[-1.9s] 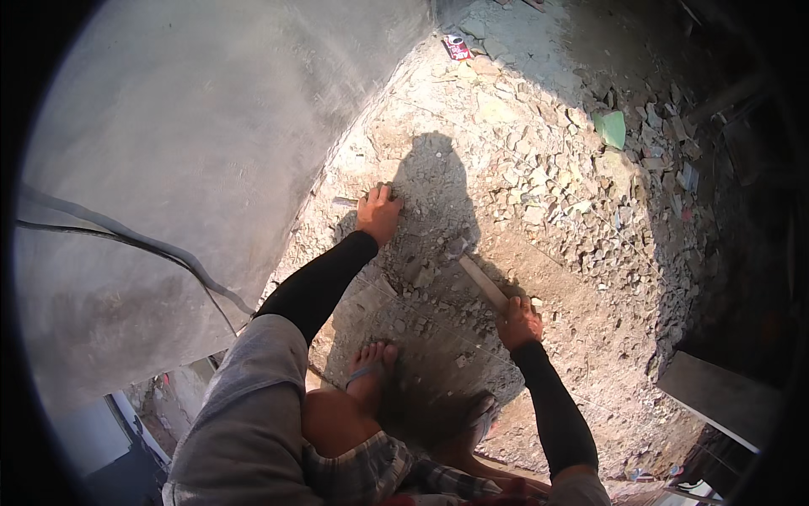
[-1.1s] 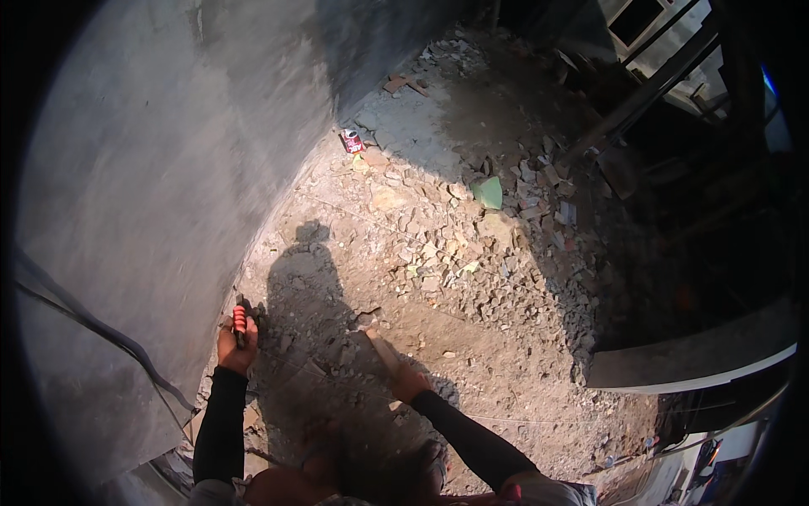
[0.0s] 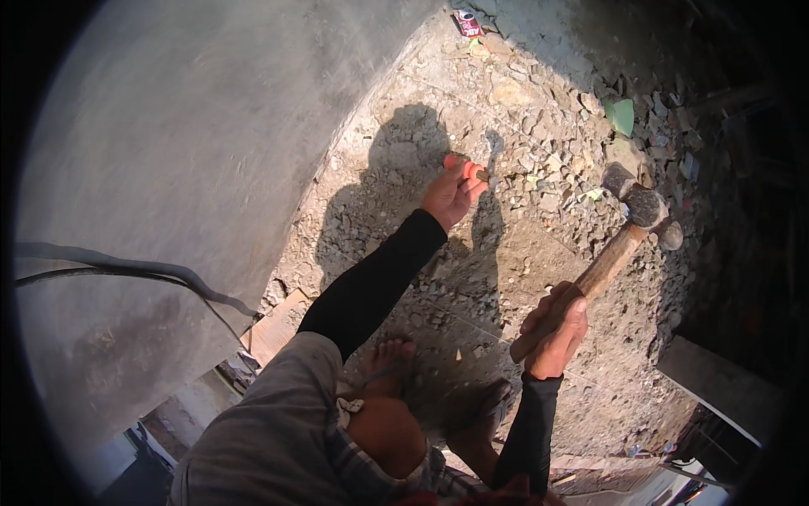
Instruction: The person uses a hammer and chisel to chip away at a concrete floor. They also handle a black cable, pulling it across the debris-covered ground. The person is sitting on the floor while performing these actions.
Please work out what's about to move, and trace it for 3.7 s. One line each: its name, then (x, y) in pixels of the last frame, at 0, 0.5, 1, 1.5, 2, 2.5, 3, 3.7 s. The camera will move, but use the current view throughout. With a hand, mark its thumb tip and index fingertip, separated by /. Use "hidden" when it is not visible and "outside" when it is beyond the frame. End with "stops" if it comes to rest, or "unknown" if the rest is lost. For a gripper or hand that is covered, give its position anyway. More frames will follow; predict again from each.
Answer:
wooden-handled hammer: (604, 266) (523, 227) (519, 219) (498, 246) (504, 268) (506, 262) (500, 259) (500, 260)
chisel with orange grip: (465, 168) (451, 163) (452, 166) (439, 182) (415, 207) (399, 236) hidden hidden
left hand: (461, 163)/(466, 165) (452, 158)/(453, 159) (447, 162)/(450, 166) (438, 178)/(439, 184) (414, 194)/(417, 204) (403, 240)/(397, 233) (426, 219)/(422, 214) (442, 213)/(436, 212)
right hand: (587, 301)/(556, 289) (521, 244)/(497, 271) (499, 249)/(478, 277) (486, 269)/(476, 295) (501, 293)/(513, 297) (510, 273)/(495, 236) (499, 270)/(495, 247) (496, 272)/(499, 266)

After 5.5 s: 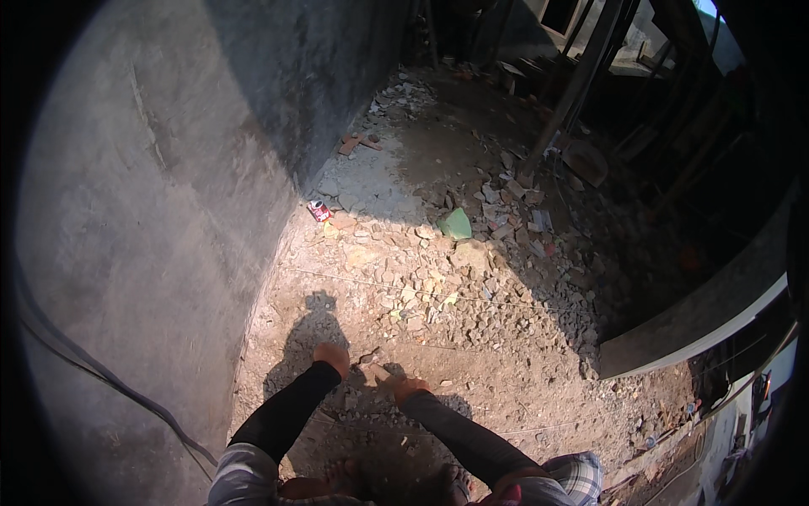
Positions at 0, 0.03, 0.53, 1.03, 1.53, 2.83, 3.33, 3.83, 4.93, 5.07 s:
wooden-handled hammer: (383, 376) (382, 376) (399, 376) (415, 384) stops
long black cable: (114, 385) (114, 385) (114, 385) (114, 385) (114, 385) (114, 385) (114, 385) (114, 385) (258, 220) (179, 263)
left hand: (341, 360)/(336, 363) (341, 360)/(336, 363) (340, 364)/(335, 367) (312, 357)/(301, 362) (328, 307)/(312, 292) (192, 166)/(174, 137) (196, 119)/(222, 75) (188, 153)/(202, 126) (256, 212)/(261, 210) (173, 258)/(185, 250)
right hand: (398, 389)/(402, 377) (398, 389)/(402, 378) (417, 393)/(427, 372) (460, 376)/(463, 349) (428, 410)/(429, 377) (431, 404)/(432, 368) (432, 399)/(433, 366) (427, 390)/(429, 362) (427, 383)/(425, 356) (430, 376)/(431, 350)

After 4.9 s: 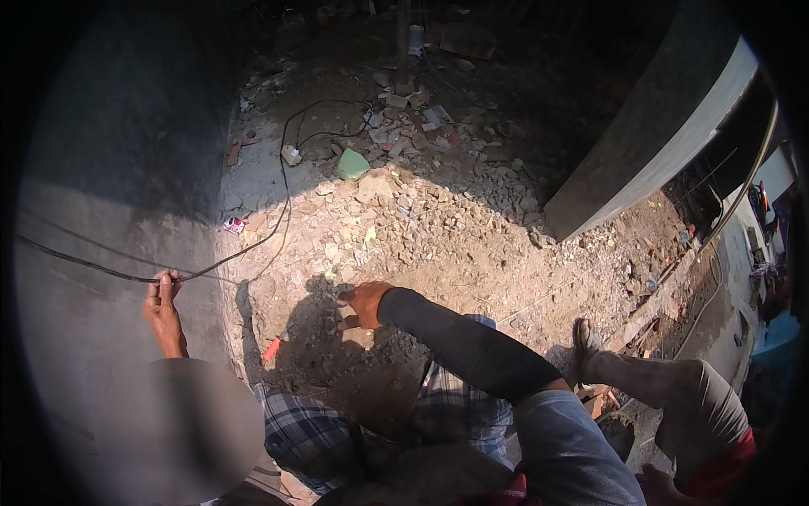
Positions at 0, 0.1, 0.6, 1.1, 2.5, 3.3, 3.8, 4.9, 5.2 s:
long black cable: (171, 280) (145, 341) (140, 349) (136, 356) (190, 386) (253, 418) (284, 399) (316, 323) (260, 281)
white extension socket: (291, 154) (291, 154) (291, 154) (291, 154) (291, 154) (253, 184) (288, 192) (313, 179) (286, 141)
left hand: (162, 279)/(167, 272) (132, 343)/(138, 333) unknown
right hand: (350, 326)/(343, 302) (348, 319)/(346, 295) (249, 345)/(219, 334) (134, 376)/(139, 369) (194, 404)/(198, 400) (219, 416)/(191, 376) (283, 314)/(292, 299) (334, 232)/(350, 230) (307, 193)/(310, 199)

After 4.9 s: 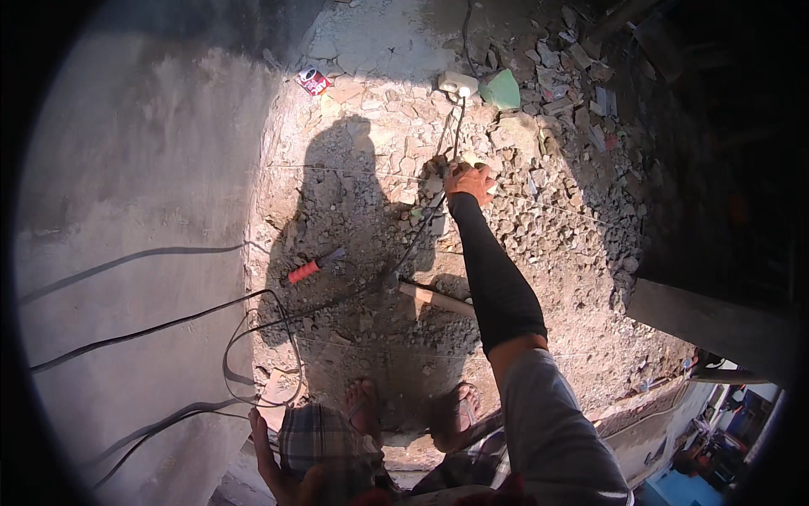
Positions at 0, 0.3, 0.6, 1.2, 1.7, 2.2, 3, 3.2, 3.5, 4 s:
long black cable: (379, 276) (372, 283) (493, 184) hidden hidden hidden hidden hidden hidden hidden
white extension socket: (458, 85) (473, 54) (537, 20) hidden hidden hidden hidden hidden hidden hidden
left hand: (318, 459)/(262, 419) (343, 479)/(299, 438) (400, 455)/(370, 446) outside/(593, 11) (628, 42)/(635, 154) (755, 126)/(768, 194) unknown
right hand: (450, 165)/(466, 171) (481, 134)/(480, 144) (586, 52)/(575, 65) unknown

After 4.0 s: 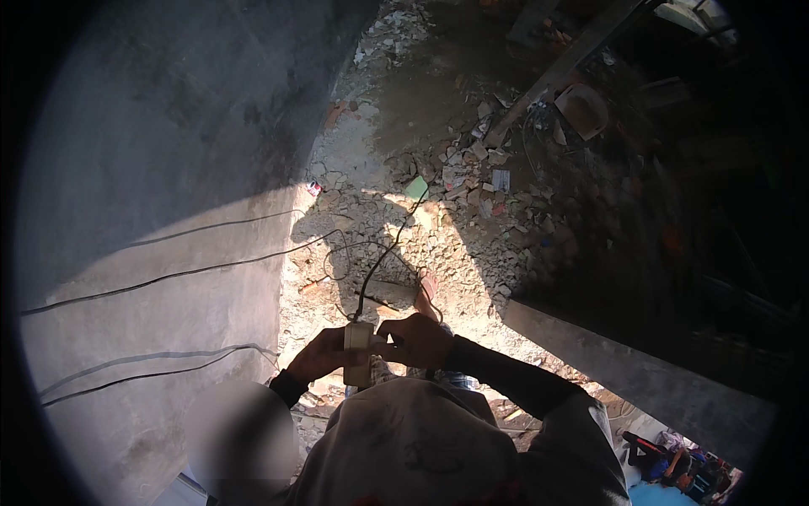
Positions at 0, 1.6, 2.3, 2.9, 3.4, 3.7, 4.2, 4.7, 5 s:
long black cable: (259, 258) (227, 258) (357, 308) (179, 473) outside (239, 490) (215, 451) (196, 394) (153, 373)
white extension socket: (359, 353) (291, 366) outside outside outside outside hidden hidden hidden
left hand: (367, 359)/(372, 336) (307, 398)/(292, 362) outside outside outside outside (233, 494)/(226, 479) (259, 482)/(257, 478) (245, 491)/(243, 489)
right hand: (377, 351)/(385, 340) (367, 358)/(361, 308) (400, 220)/(408, 216) (106, 447)/(106, 425) unknown

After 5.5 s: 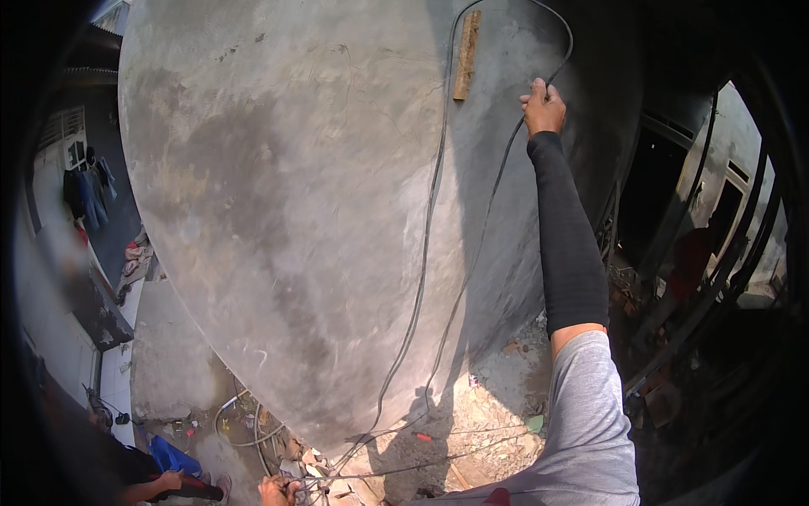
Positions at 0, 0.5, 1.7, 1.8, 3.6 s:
long black cable: (512, 139) (240, 433) (202, 470) (216, 472) (381, 198)
left hand: (297, 487)/(290, 483) (304, 497)/(298, 499) (317, 494)/(311, 497) (312, 496)/(306, 500) (97, 214)/(100, 206)
right hand: (536, 81)/(528, 89) (162, 287)/(171, 272) (112, 393)/(104, 385) (135, 409)/(124, 397) (522, 229)/(522, 230)

